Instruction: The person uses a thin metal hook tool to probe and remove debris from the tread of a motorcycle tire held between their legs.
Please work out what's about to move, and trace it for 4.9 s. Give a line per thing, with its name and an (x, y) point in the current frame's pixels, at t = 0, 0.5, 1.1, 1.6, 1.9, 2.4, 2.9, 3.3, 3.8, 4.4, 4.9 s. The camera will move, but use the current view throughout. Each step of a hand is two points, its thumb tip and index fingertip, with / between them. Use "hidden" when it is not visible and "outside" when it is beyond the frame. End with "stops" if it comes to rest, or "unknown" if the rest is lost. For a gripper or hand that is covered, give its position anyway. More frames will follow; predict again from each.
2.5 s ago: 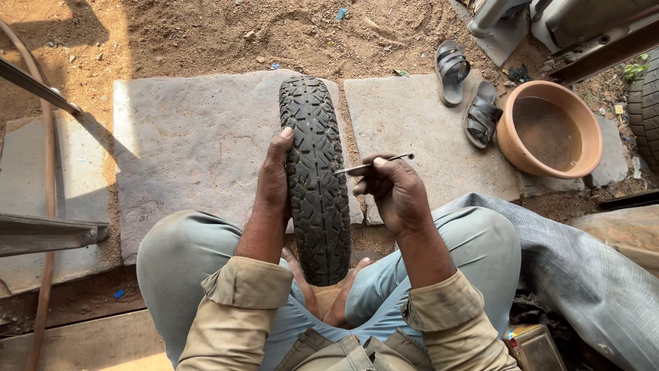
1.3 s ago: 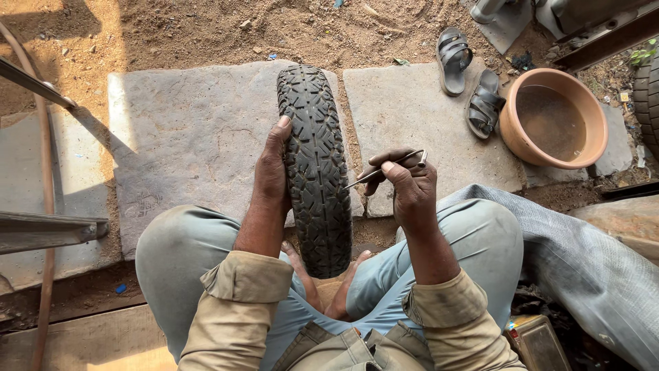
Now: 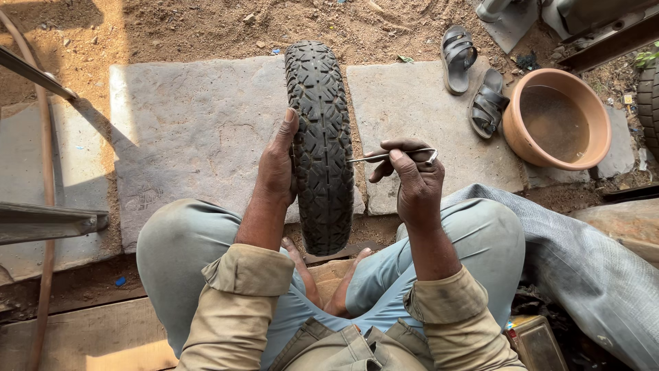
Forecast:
black motorcycle tire: (321, 149) (323, 145) (332, 162) (327, 170) (321, 168) (319, 168) (320, 169) (321, 164) (326, 156) stops
thin metal hook tool: (393, 156) (397, 147) (411, 142) (416, 148) (411, 158) (400, 165) (393, 164) (394, 159) (395, 151) stops
left hand: (288, 114)/(313, 116) (284, 116)/(327, 122) (288, 113)/(326, 110) (288, 115)/(313, 108) (275, 111)/(303, 104) (271, 112)/(300, 106) (276, 113)/(304, 105) (276, 108)/(311, 103) (289, 111)/(326, 113) (304, 121)/(333, 135) (303, 120)/(336, 137)
right hand: (397, 153)/(387, 147) (399, 147)/(392, 138) (420, 141)/(411, 132) (422, 148)/(411, 138) (414, 156)/(402, 147) (402, 160)/(389, 153) (396, 160)/(385, 155) (392, 159)/(385, 151) (393, 151)/(386, 143) (402, 147)/(395, 139) (399, 148)/(394, 139)

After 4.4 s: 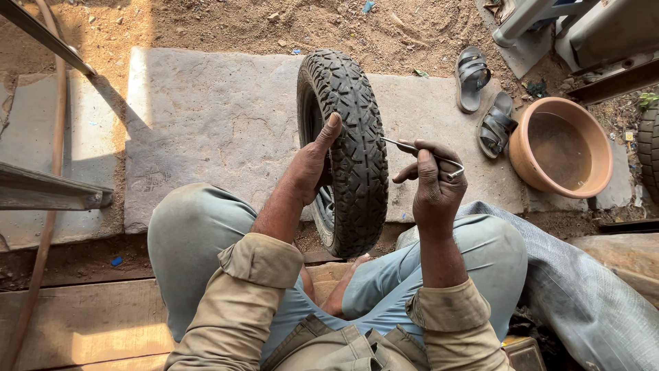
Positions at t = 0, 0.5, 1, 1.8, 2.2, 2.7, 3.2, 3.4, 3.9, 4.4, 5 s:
black motorcycle tire: (350, 155) (350, 155) (354, 158) (356, 184) (348, 180) (348, 180) (351, 181) (349, 181) (348, 180) (348, 167) (344, 156)
thin metal hook tool: (423, 154) (422, 153) (420, 155) (423, 161) (434, 161) (429, 162) (431, 163) (434, 166) (423, 178) (418, 165) (406, 169)
left hand: (333, 118)/(356, 136) (332, 117)/(358, 137) (341, 124)/(354, 139) (337, 120)/(363, 134) (318, 116)/(348, 123) (321, 118)/(346, 123) (324, 120)/(348, 128) (323, 120)/(347, 128) (315, 119)/(346, 123) (321, 120)/(348, 122) (313, 112)/(342, 115)
right hand: (426, 154)/(420, 145) (423, 154)/(418, 144) (423, 156)/(416, 147) (423, 161)/(417, 152) (439, 161)/(431, 152) (430, 162)/(423, 154) (430, 163)/(425, 156) (436, 162)/(428, 154) (426, 173)/(416, 165) (416, 167)/(411, 158) (401, 172)/(398, 162)

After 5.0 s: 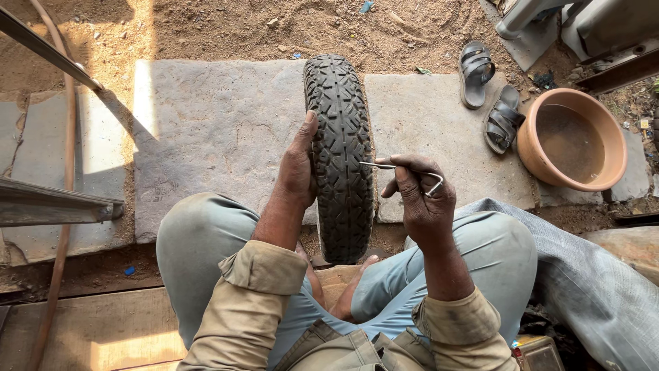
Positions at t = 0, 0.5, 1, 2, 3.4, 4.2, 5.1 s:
black motorcycle tire: (342, 159) (340, 165) (341, 164) (345, 165) (350, 168) (355, 161) (351, 174)
thin metal hook tool: (404, 169) (407, 167) (398, 170) (405, 168) (410, 176) (409, 171) (418, 185)
left hand: (309, 116)/(338, 117) (306, 119)/(343, 125) (307, 117)/(341, 125) (314, 123)/(345, 129) (313, 124)/(346, 128) (322, 122)/(356, 123) (313, 114)/(340, 112)
right hand: (399, 172)/(396, 162) (406, 170)/(401, 161) (394, 173)/(388, 161) (401, 169)/(398, 161) (408, 174)/(400, 169) (407, 169)/(399, 159) (416, 180)/(408, 171)

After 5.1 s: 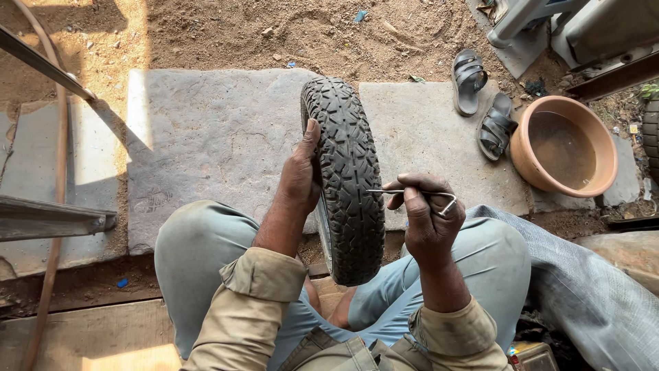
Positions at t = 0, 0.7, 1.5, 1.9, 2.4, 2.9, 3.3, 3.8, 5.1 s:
black motorcycle tire: (348, 181) (343, 168) stops
thin metal hook tool: (414, 193) (409, 185) (403, 187) (409, 183) (406, 184) (398, 193) (389, 192) (386, 189) (393, 195)
right hand: (411, 188)/(404, 179) (406, 183)/(401, 172) (400, 185)/(394, 177) (409, 182)/(403, 172) (403, 183)/(398, 172) (397, 187)/(386, 184) (388, 190)/(377, 185) stops

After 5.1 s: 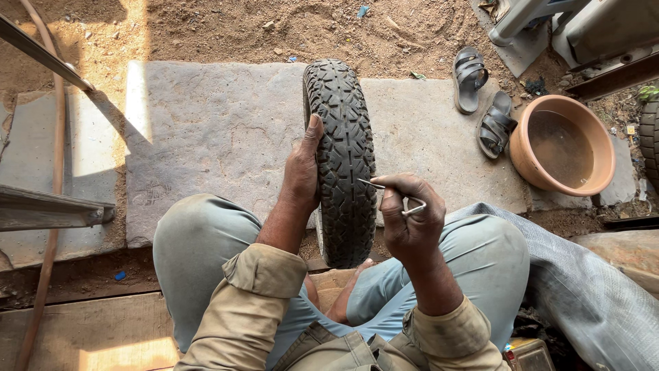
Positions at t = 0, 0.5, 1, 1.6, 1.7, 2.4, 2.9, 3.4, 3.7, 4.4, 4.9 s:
black motorcycle tire: (343, 164) (336, 160) (333, 165) (338, 165) (338, 167) (335, 165) (338, 160) (340, 150) (340, 149) (347, 182) (349, 182)
thin metal hook tool: (393, 193) (366, 208) (369, 196) (404, 176) (406, 174) (404, 178) (402, 187) (401, 183) (403, 178) (416, 184) (407, 185)
left hand: (311, 119)/(341, 127) (301, 114)/(329, 118) (298, 117)/(330, 120) (300, 118)/(328, 123) (301, 120)/(329, 123) (299, 119)/(328, 126) (315, 125)/(342, 125) (314, 123)/(345, 132) (315, 126)/(351, 138) (324, 128)/(348, 137) (321, 128)/(347, 137)
right hand: (390, 187)/(381, 182) (362, 202)/(357, 194) (365, 192)/(362, 180) (397, 180)/(393, 166) (412, 172)/(398, 165) (412, 178)/(392, 175) (398, 183)/(388, 176) (403, 180)/(389, 174) (401, 174)/(388, 170) (411, 181)/(398, 172) (399, 185)/(389, 174)

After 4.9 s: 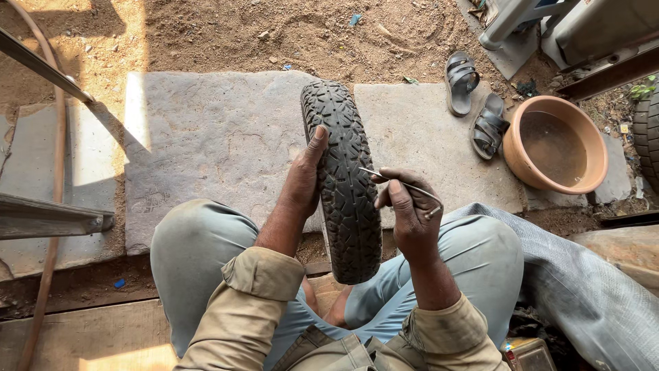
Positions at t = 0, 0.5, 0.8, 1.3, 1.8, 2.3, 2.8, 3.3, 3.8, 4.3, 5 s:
black motorcycle tire: (346, 182) (348, 181) (346, 179) (349, 168) (350, 168) (351, 166) (354, 164) (355, 162) (347, 162) (339, 157) (339, 157)
thin metal hook tool: (403, 183) (404, 182) (411, 193) (409, 190) (407, 189) (408, 184) (405, 182) (421, 182) (423, 185) (410, 189) (406, 189)
left hand: (317, 129)/(343, 138) (321, 130)/(346, 142) (313, 125)/(341, 135) (315, 138)/(330, 130) (318, 141)/(330, 125) (320, 139)/(335, 130) (324, 133)/(354, 144) (335, 138)/(353, 151) (323, 136)/(342, 141) (311, 129)/(331, 133) (313, 129)/(332, 134)
right hand: (395, 184)/(385, 173) (396, 182)/(387, 173) (401, 191)/(389, 190) (402, 189)/(391, 187) (401, 188)/(391, 184) (399, 182)/(389, 179) (397, 179)/(387, 172) (415, 176)/(402, 168) (415, 178)/(403, 171) (402, 182)/(388, 180) (398, 182)/(384, 179)

